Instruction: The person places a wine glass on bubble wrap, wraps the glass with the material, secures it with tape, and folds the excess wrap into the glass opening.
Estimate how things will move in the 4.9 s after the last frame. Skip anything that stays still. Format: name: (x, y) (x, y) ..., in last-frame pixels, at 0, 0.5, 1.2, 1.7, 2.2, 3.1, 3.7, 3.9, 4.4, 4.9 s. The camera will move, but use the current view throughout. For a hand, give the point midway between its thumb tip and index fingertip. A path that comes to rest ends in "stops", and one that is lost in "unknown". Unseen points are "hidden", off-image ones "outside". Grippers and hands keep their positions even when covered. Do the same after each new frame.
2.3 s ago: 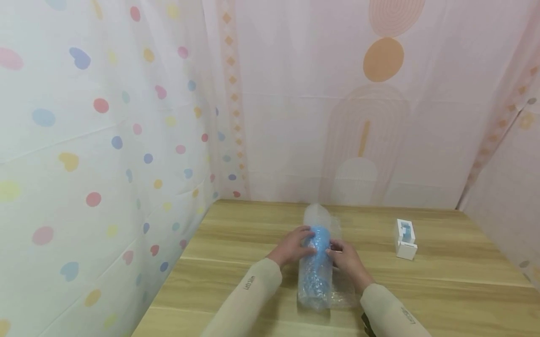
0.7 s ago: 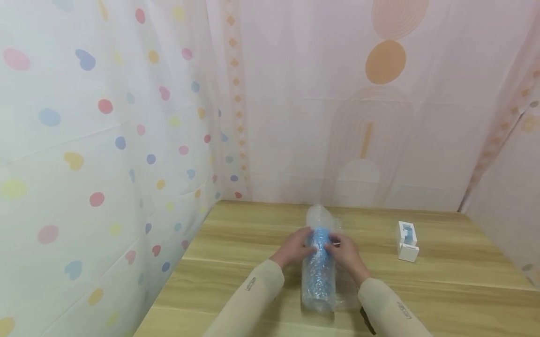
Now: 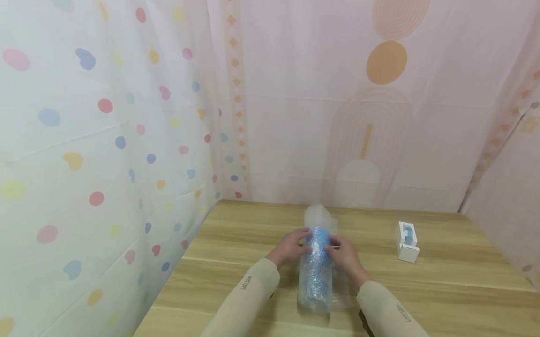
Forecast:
left hand: (299, 239) (302, 240) (308, 241) (309, 242) (310, 242) (310, 242) (307, 242) stops
right hand: (316, 241) (317, 243) (319, 244) (320, 245) (320, 245) (329, 251) (325, 255) (323, 253) stops

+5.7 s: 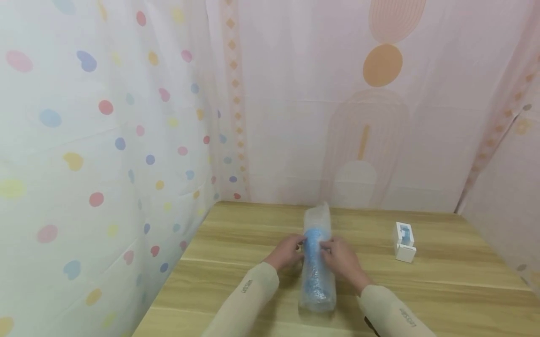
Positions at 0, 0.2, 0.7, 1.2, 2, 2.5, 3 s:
left hand: (293, 245) (292, 245) (294, 233) (297, 238) stops
right hand: (308, 247) (304, 247) (298, 246) (300, 246) (333, 236) (397, 226) unknown

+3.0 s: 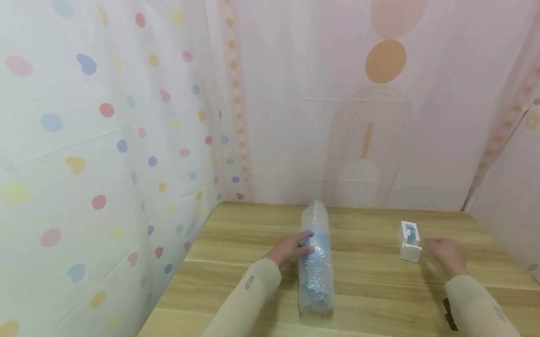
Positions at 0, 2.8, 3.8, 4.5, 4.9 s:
piece of clear tape: hidden hidden (412, 261) (384, 251) (351, 234)

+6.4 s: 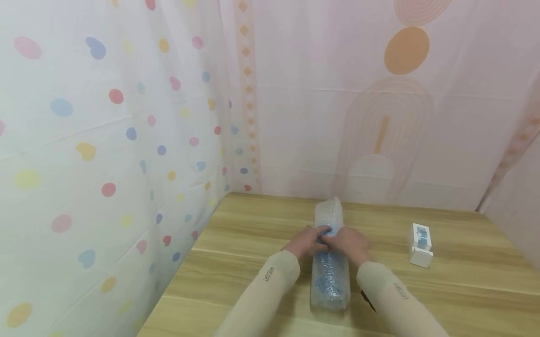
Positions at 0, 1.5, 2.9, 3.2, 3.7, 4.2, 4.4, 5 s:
blue wine glass: (330, 260) (325, 260) (326, 241) (328, 237) (325, 235) (327, 241) (326, 242) (329, 237)
clear bubble wrap sheet: (330, 259) (325, 258) (328, 231) (329, 227) (325, 225) (329, 231) stops
left hand: (318, 237) (312, 236) (303, 211) (308, 208) (310, 202) (315, 203) (313, 206) (319, 205)
right hand: (317, 241) (320, 243) (323, 221) (322, 219) (321, 215) (318, 209) (315, 211) (321, 210)

